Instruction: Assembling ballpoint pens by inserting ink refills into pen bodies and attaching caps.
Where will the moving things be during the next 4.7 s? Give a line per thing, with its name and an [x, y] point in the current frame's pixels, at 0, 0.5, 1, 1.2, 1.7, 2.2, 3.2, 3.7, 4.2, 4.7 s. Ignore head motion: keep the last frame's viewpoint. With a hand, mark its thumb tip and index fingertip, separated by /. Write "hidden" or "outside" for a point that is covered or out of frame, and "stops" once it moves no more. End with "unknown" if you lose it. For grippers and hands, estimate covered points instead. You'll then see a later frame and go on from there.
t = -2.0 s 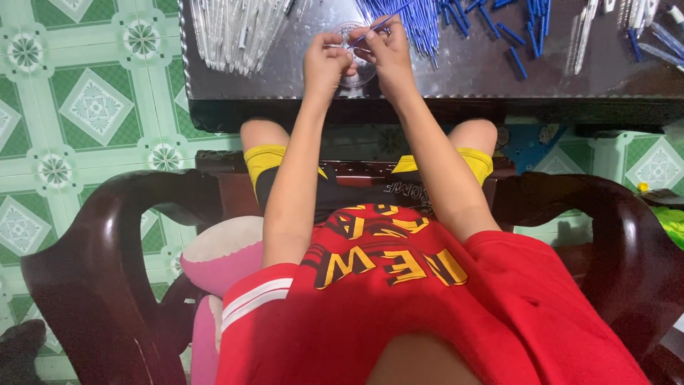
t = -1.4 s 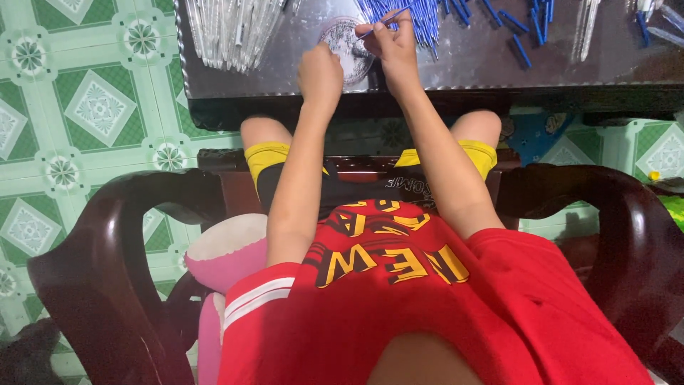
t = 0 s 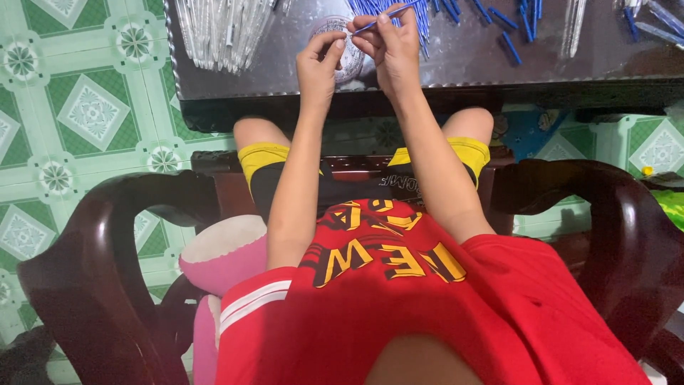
blue ink refill: [385, 18] [388, 19] [394, 17] [394, 17] [396, 17] [380, 21] [439, 29] outside outside [397, 14]
clear pen barrel with white clip: hidden hidden hidden hidden hidden hidden hidden hidden [314, 45] [316, 59]
left hand: [342, 40]/[345, 34] [342, 40]/[345, 35] [344, 41]/[348, 36] [344, 41]/[348, 36] [344, 39]/[348, 36] [345, 35]/[350, 34] [293, 1]/outside [287, 64]/[289, 59] [287, 70]/[287, 63] [281, 83]/[281, 72]
right hand: [377, 13]/[384, 15] [377, 16]/[383, 17] [381, 15]/[385, 19] [382, 15]/[385, 19] [383, 14]/[388, 18] [359, 24]/[366, 25] [426, 22]/[435, 23] outside outside [380, 19]/[389, 11]

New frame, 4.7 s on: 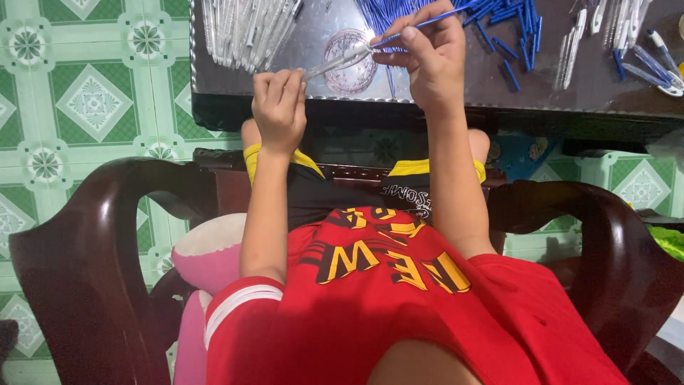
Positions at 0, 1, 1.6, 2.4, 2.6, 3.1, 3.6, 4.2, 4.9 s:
blue ink refill: [419, 25] [397, 77] [392, 82] [393, 94] [402, 90] [428, 99] [427, 95] [429, 100] [434, 113]
clear pen barrel with white clip: [335, 62] [372, 110] [363, 133] [370, 127] [374, 126] [393, 132] [390, 130] [391, 133] [399, 143]
blue pen plunger cap: hidden hidden hidden hidden hidden [477, 58] [466, 59] [472, 60] [475, 73]
left hand: [300, 80]/[301, 71] [376, 114]/[389, 83] [368, 123]/[380, 102] [368, 129]/[383, 110] [372, 126]/[389, 109] [391, 134]/[412, 117] [387, 132]/[409, 115] [390, 137]/[410, 119] [399, 147]/[418, 127]
right hand: [403, 27]/[411, 21] [385, 89]/[388, 84] [460, 43]/[463, 26] [457, 46]/[464, 45] [452, 51]/[447, 59] [455, 79]/[444, 70] [452, 73]/[441, 67] [456, 77]/[448, 72] [446, 103]/[437, 97]

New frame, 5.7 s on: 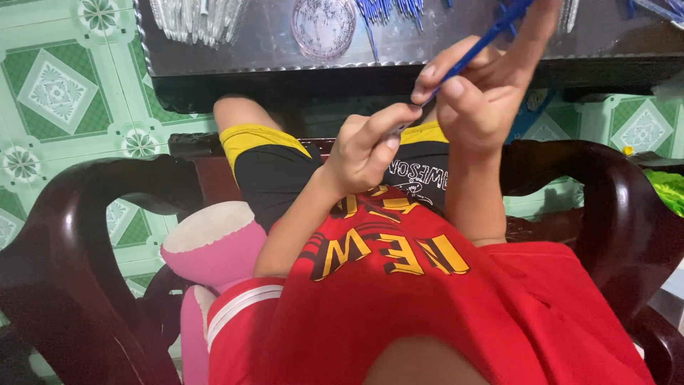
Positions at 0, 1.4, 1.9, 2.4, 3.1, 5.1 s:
clear pen barrel with white clip: [398, 129] [401, 137] [403, 135] [413, 139] [413, 135] hidden
blue pen plunger cap: [492, 34] [438, 99] [441, 98] [455, 100] [458, 95] hidden
left hand: [395, 137]/[412, 112] [385, 141]/[423, 104] [387, 134]/[429, 102] [393, 137]/[440, 108] [393, 133]/[440, 106] [319, 28]/[318, 21]
right hand: [449, 81]/outside [446, 107]/[432, 83] [450, 103]/[439, 86] [459, 101]/[454, 92] [463, 96]/[464, 92] outside

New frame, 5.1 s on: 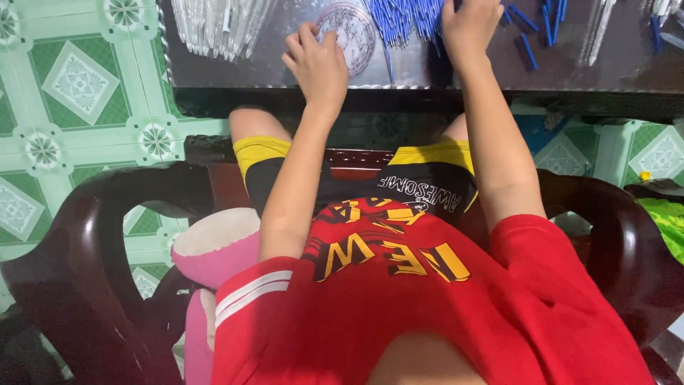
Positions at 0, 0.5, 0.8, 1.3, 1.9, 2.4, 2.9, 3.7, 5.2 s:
blue ink refill: hidden hidden hidden [388, 23] [387, 29] [399, 29] [372, 33] [463, 46] [445, 58]
left hand: [335, 45]/[334, 38] [331, 42]/[332, 37] [334, 47]/[338, 39] [350, 44]/[353, 38] [356, 53]/[359, 47] [356, 55]/[361, 51] [351, 55]/[354, 50] outside [341, 118]/[343, 93]

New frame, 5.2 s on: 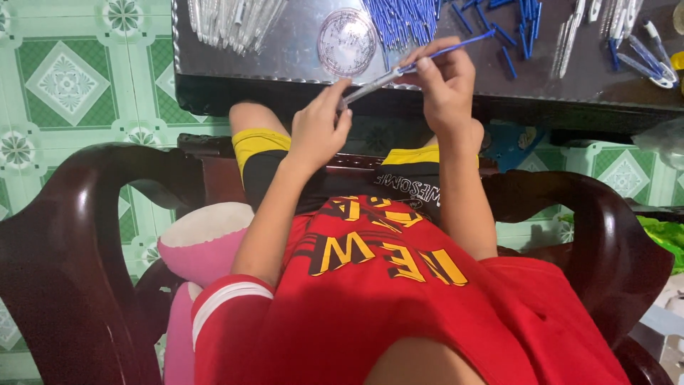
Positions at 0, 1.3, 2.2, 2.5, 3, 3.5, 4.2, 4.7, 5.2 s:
blue ink refill: [447, 49] [406, 120] [409, 101] [408, 108] [409, 116] [406, 118] [404, 117] [399, 121] [398, 123]
clear pen barrel with white clip: [366, 89] [351, 145] [346, 136] [342, 143] [341, 149] [337, 149] [335, 151] [331, 152] [330, 154]
blue pen plunger cap: hidden hidden [473, 67] [471, 78] [465, 89] [465, 93] [464, 91] [454, 95] [452, 95]
left hand: [347, 110]/[349, 88] [390, 127]/[391, 126] [382, 115]/[383, 119] [380, 123]/[381, 127] [380, 130]/[381, 133] [378, 130]/[379, 134] [377, 131]/[377, 135] [374, 134]/[374, 136] [373, 136]/[373, 137]
right hand: [418, 59]/[420, 55] [422, 113]/[425, 112] [465, 68]/[463, 68] [463, 79]/[463, 75] [457, 89]/[458, 87] [457, 95]/[457, 92] [456, 91]/[452, 88] [447, 96]/[444, 92] [445, 98]/[443, 94]

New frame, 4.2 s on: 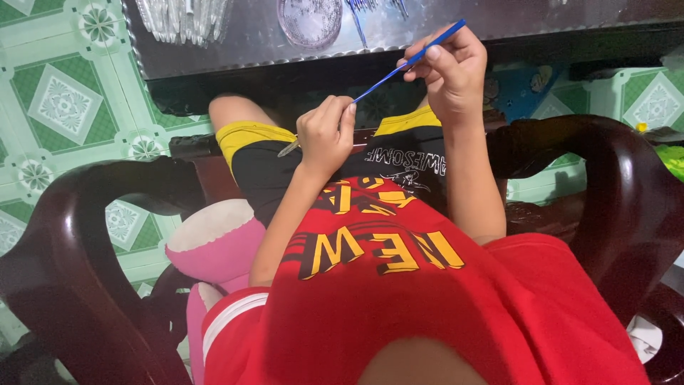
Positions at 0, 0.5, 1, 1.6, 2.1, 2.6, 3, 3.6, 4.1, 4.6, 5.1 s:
clear pen barrel with white clip: [309, 134] [306, 136] [307, 137] [309, 134] [317, 127] [341, 108] [356, 114] [360, 144] [363, 137] [391, 105] [399, 110]
blue pen plunger cap: [436, 43] [427, 49] [426, 50] [421, 55] [415, 46] [384, 77] [394, 84] [394, 94] [402, 103] [436, 62] [454, 74]
left hand: [349, 105]/[352, 109] [348, 108]/[350, 110] [348, 110]/[350, 112] [350, 107]/[353, 109] [356, 102]/[358, 101] [365, 99]/[363, 68] [365, 114]/[383, 89] [375, 122]/[387, 91] [375, 117]/[351, 111] [372, 132]/[367, 121] [365, 136]/[377, 131]
right hand: [426, 45]/[423, 41] [418, 53]/[415, 48] [417, 55]/[415, 50] [409, 60]/[413, 54] [403, 52]/[434, 14] [387, 77]/[401, 51] [398, 83]/[413, 59] [400, 92]/[403, 84] [404, 101]/[412, 91] [441, 60]/[449, 54] [464, 72]/[473, 71]

